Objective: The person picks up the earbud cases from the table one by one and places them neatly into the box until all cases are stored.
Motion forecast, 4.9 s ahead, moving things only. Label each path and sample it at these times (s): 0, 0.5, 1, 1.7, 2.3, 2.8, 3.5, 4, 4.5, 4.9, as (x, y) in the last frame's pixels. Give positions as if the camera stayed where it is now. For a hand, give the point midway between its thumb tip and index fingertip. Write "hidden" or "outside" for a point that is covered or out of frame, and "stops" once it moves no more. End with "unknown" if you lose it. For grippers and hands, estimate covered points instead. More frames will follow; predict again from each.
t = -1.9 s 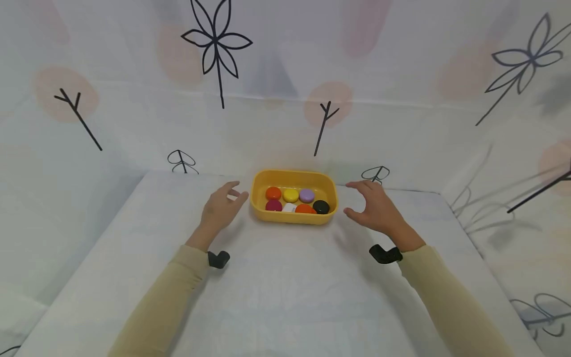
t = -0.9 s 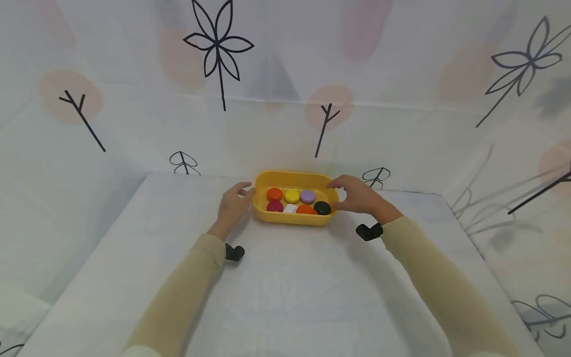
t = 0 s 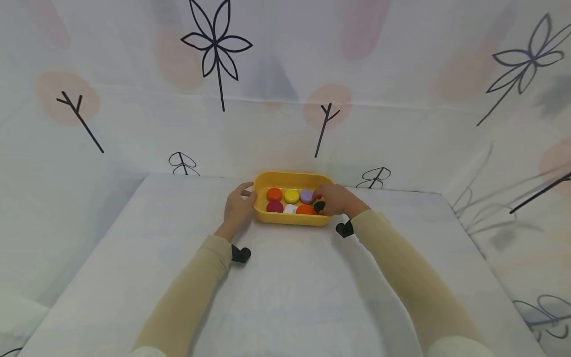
black round earbud case: (319, 206) (319, 206) (318, 204) (318, 201) (320, 197) (320, 197) (311, 205) (301, 214) (287, 227) (279, 237)
right hand: (323, 209) (323, 209) (324, 210) (322, 207) (321, 202) (321, 200) (313, 207) (303, 217) (289, 229) (281, 240)

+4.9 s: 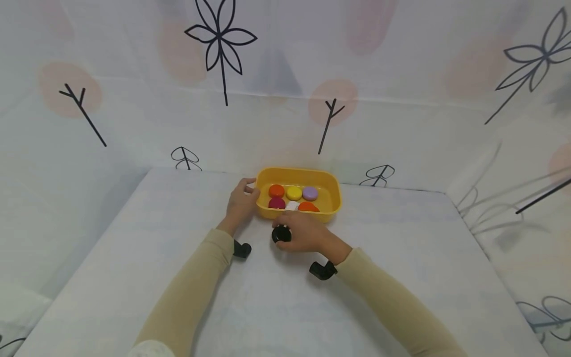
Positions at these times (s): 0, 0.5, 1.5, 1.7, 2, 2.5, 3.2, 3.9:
right hand: (283, 237) (281, 242) (280, 244) (280, 243) (283, 236) (294, 218) (306, 202) (307, 206)

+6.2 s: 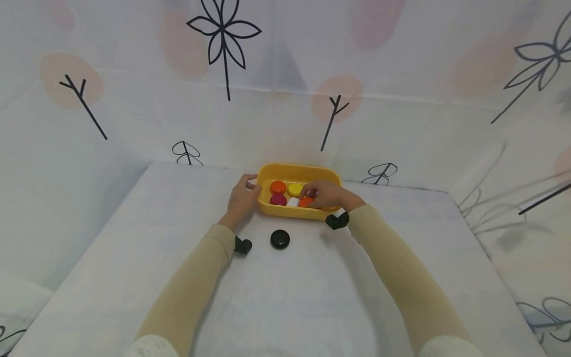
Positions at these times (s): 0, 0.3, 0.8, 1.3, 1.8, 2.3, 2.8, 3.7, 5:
orange round earbud case: (306, 202) (307, 201) (310, 199) (313, 198) (310, 209) (305, 225) (300, 236) stops
right hand: (311, 205) (313, 203) (314, 199) (317, 197) (314, 211) (308, 228) (304, 237) (302, 236) (313, 198)

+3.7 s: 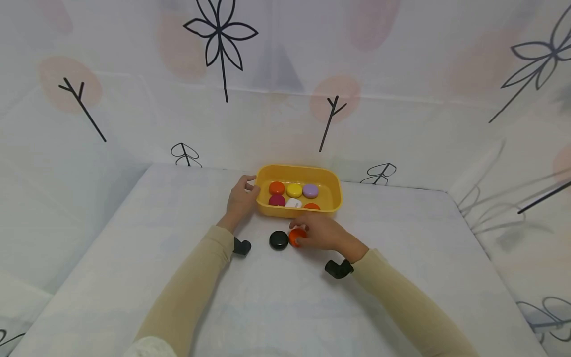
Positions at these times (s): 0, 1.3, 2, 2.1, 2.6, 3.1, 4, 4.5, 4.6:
right hand: (301, 236) (311, 199) (314, 203) (315, 204) (315, 206) (316, 208) (315, 208) (313, 204) (314, 204)

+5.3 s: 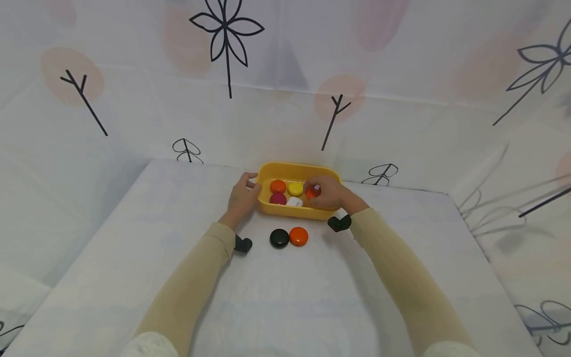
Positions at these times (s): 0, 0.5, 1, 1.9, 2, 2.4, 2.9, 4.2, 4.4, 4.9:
orange round earbud case: (312, 194) (313, 195) (315, 202) (321, 225) (321, 227) (321, 232) (319, 234) stops
right hand: (315, 198) (316, 198) (318, 205) (322, 230) (322, 232) (322, 236) (320, 239) (319, 239) (319, 237) (322, 230)

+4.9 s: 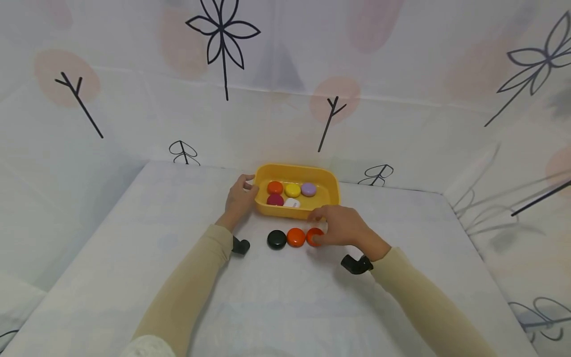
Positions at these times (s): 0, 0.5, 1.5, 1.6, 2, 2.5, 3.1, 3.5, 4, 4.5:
right hand: (319, 230) (321, 213) (314, 193) (313, 192) (313, 189) stops

